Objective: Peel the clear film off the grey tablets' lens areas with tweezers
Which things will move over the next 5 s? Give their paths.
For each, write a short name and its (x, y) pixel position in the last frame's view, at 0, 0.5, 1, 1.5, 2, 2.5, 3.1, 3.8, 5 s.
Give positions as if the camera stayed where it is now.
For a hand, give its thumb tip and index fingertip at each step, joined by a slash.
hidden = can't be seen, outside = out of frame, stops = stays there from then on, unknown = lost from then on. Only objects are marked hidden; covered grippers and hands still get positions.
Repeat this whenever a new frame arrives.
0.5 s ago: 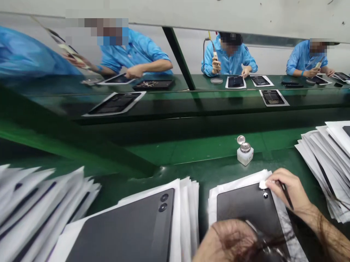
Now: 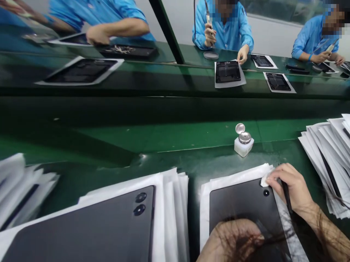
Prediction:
black tweezers: (287, 195) (291, 214) (288, 213) (282, 217) (289, 168) (278, 154) (304, 216) hidden (290, 180)
small white wipe: (265, 180) (266, 196) (267, 193) (261, 192) (269, 154) (246, 137) stops
right hand: (267, 182)/(265, 188) (267, 195)/(267, 202) (265, 193)/(265, 199) (267, 194)/(265, 200) (270, 153)/(270, 158) (263, 143)/(254, 140) (280, 224)/(287, 224) unknown

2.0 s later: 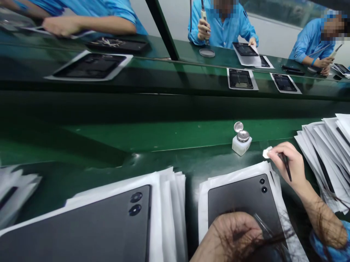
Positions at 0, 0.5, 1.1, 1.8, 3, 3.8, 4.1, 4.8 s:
black tweezers: (287, 165) (276, 152) (301, 211) hidden (288, 177) (297, 207) (299, 207) (292, 186)
small white wipe: (267, 152) (245, 136) stops
clear bluish film sheet: (264, 226) (259, 220) (264, 225) stops
left hand: (269, 231)/(262, 245) (259, 225)/(254, 235) (258, 225)/(258, 234) (258, 225)/(258, 235) (260, 222)/(256, 237) (260, 221)/(256, 233) (259, 222)/(257, 233) (258, 223)/(256, 237)
right hand: (269, 151)/(268, 156) (262, 141)/(252, 139) (278, 219)/(284, 218) unknown

